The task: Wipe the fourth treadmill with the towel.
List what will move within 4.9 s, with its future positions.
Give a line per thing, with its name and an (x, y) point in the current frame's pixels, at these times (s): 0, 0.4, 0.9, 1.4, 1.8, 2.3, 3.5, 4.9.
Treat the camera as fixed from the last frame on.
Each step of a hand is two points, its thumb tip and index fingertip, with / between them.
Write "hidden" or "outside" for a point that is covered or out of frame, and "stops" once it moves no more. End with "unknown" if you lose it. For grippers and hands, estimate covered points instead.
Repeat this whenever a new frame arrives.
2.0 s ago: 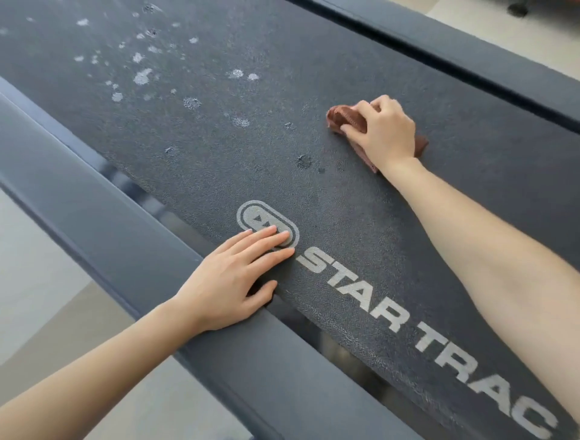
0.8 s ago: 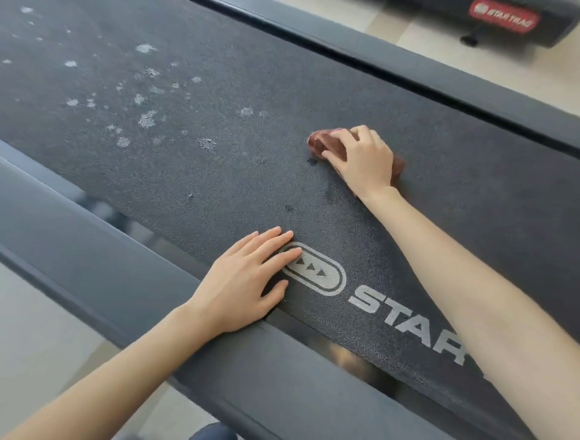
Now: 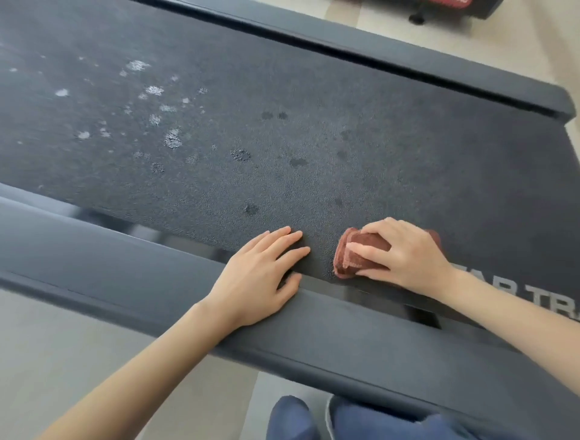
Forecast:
brown folded towel: (372, 251) (348, 122) (358, 246) (302, 101) (292, 185) (254, 122) (221, 109) (200, 143)
left hand: (296, 273)/(305, 248) (295, 268)/(305, 245) (293, 260)/(296, 239) (290, 262)/(293, 241) (245, 253)/(247, 234) (205, 240)/(209, 221) (202, 240)/(209, 221) (149, 227)/(163, 207)
right hand: (353, 260)/(353, 241) (334, 118)/(344, 106) (342, 261)/(334, 242) (288, 96)/(298, 83) (279, 199)/(279, 182) (241, 125)/(244, 107) (207, 112)/(210, 92) (180, 154)/(189, 132)

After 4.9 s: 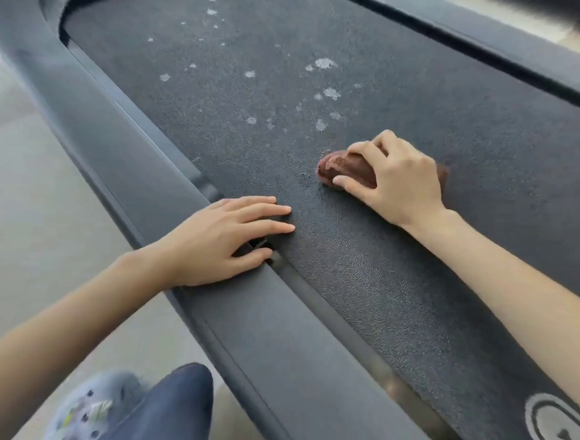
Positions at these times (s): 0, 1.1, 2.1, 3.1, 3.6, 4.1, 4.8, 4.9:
brown folded towel: (362, 171) (300, 195) (340, 149) (350, 75) (291, 133) (267, 86) (256, 163) (256, 149)
left hand: (272, 249)/(293, 228) (229, 203)/(247, 152) (257, 168)/(234, 141) (255, 163)/(235, 134) (225, 157)/(234, 132) (201, 154)/(215, 142) (200, 153)/(216, 128) (201, 153)/(217, 132)
right hand: (336, 177)/(354, 152) (279, 193)/(307, 179) (319, 148)/(335, 135) (335, 78)/(347, 60) (273, 139)/(292, 120) (249, 90)/(268, 77) (238, 168)/(255, 148) (238, 153)/(253, 135)

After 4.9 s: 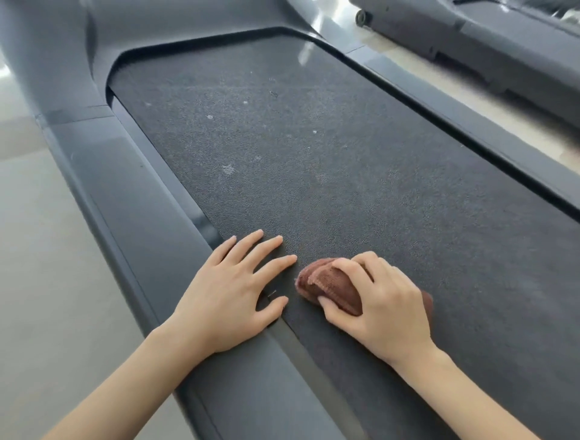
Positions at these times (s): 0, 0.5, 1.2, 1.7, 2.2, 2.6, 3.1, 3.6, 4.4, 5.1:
brown folded towel: (344, 289) (328, 164) (294, 216) (274, 184) (230, 152) (228, 173) (293, 157) (353, 173) (328, 153) (233, 142)
left hand: (287, 295)/(295, 256) (277, 289)/(292, 258) (231, 256)/(245, 238) (168, 231)/(196, 217) (127, 166)/(166, 155) (147, 175)/(171, 155) (201, 177)/(227, 155) (204, 173)/(228, 159) (204, 171)/(228, 159) (144, 131)/(175, 122)
right hand: (324, 293)/(338, 267) (314, 164)/(333, 149) (275, 221)/(294, 203) (255, 184)/(278, 173) (213, 151)/(237, 143) (210, 171)/(232, 158) (278, 155)/(298, 143) (337, 167)/(356, 158) (311, 149)/(329, 139) (219, 143)/(233, 128)

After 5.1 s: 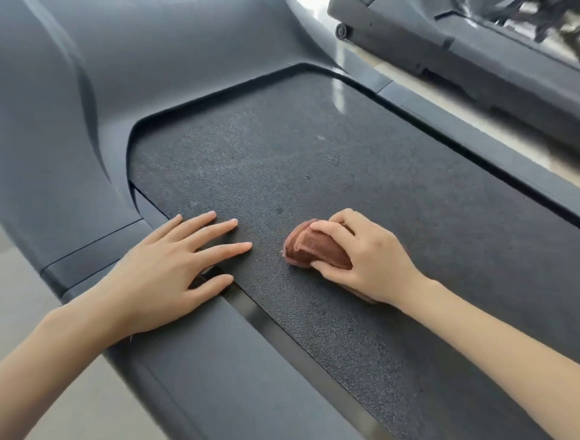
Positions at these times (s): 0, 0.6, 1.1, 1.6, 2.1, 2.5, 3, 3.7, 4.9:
brown folded towel: (328, 251) (317, 145) (330, 135) (262, 197) (245, 130) (229, 207) (194, 172) (272, 210) (344, 200)
left hand: (232, 275)/(255, 240) (230, 275)/(249, 242) (228, 273)/(249, 241) (217, 272)/(238, 251) (218, 277)/(238, 255) (156, 217)/(145, 180) (161, 217)/(149, 178) (221, 227)/(196, 178) (294, 284)/(287, 235)
right hand: (314, 258)/(318, 226) (300, 141)/(319, 127) (315, 127)/(335, 115) (247, 204)/(252, 177) (224, 130)/(238, 111) (213, 223)/(209, 193) (169, 179)/(174, 152) (247, 215)/(255, 189) (328, 197)/(344, 180)

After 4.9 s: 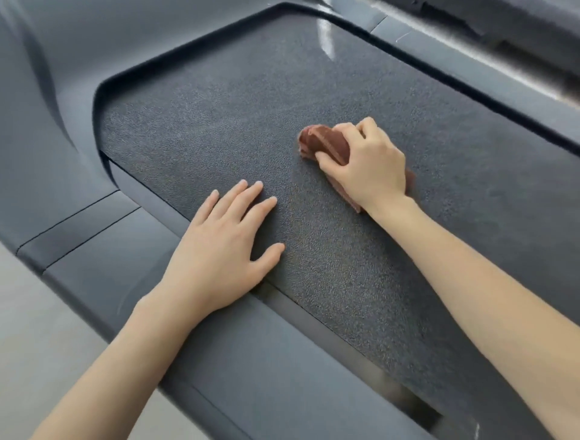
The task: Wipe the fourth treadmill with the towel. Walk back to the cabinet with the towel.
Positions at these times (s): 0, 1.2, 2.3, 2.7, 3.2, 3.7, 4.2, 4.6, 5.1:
brown folded towel: (337, 153) outside hidden hidden hidden hidden hidden hidden hidden
left hand: (286, 244)/(277, 195) outside unknown
right hand: (319, 151)/(336, 131) outside unknown

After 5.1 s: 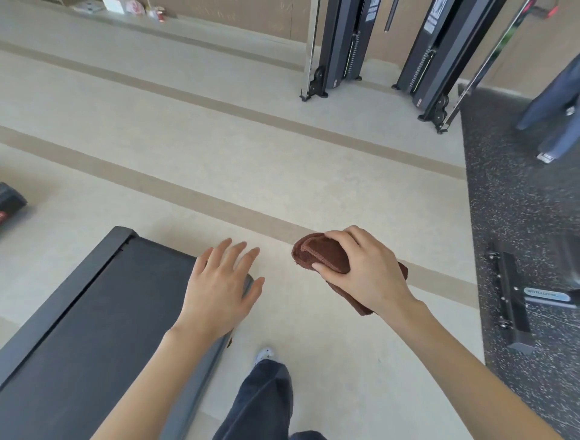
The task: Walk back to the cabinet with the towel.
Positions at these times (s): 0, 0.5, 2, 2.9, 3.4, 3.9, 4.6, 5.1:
brown folded towel: (335, 259) (330, 163) (309, 40) outside outside outside outside outside
left hand: (258, 277)/(249, 259) (265, 173)/(258, 165) (272, 51)/(263, 56) (248, 4)/(241, 9) outside outside outside outside
right hand: (316, 265)/(327, 238) (315, 166)/(326, 148) (300, 43)/(302, 34) (270, 2)/outside outside outside outside outside

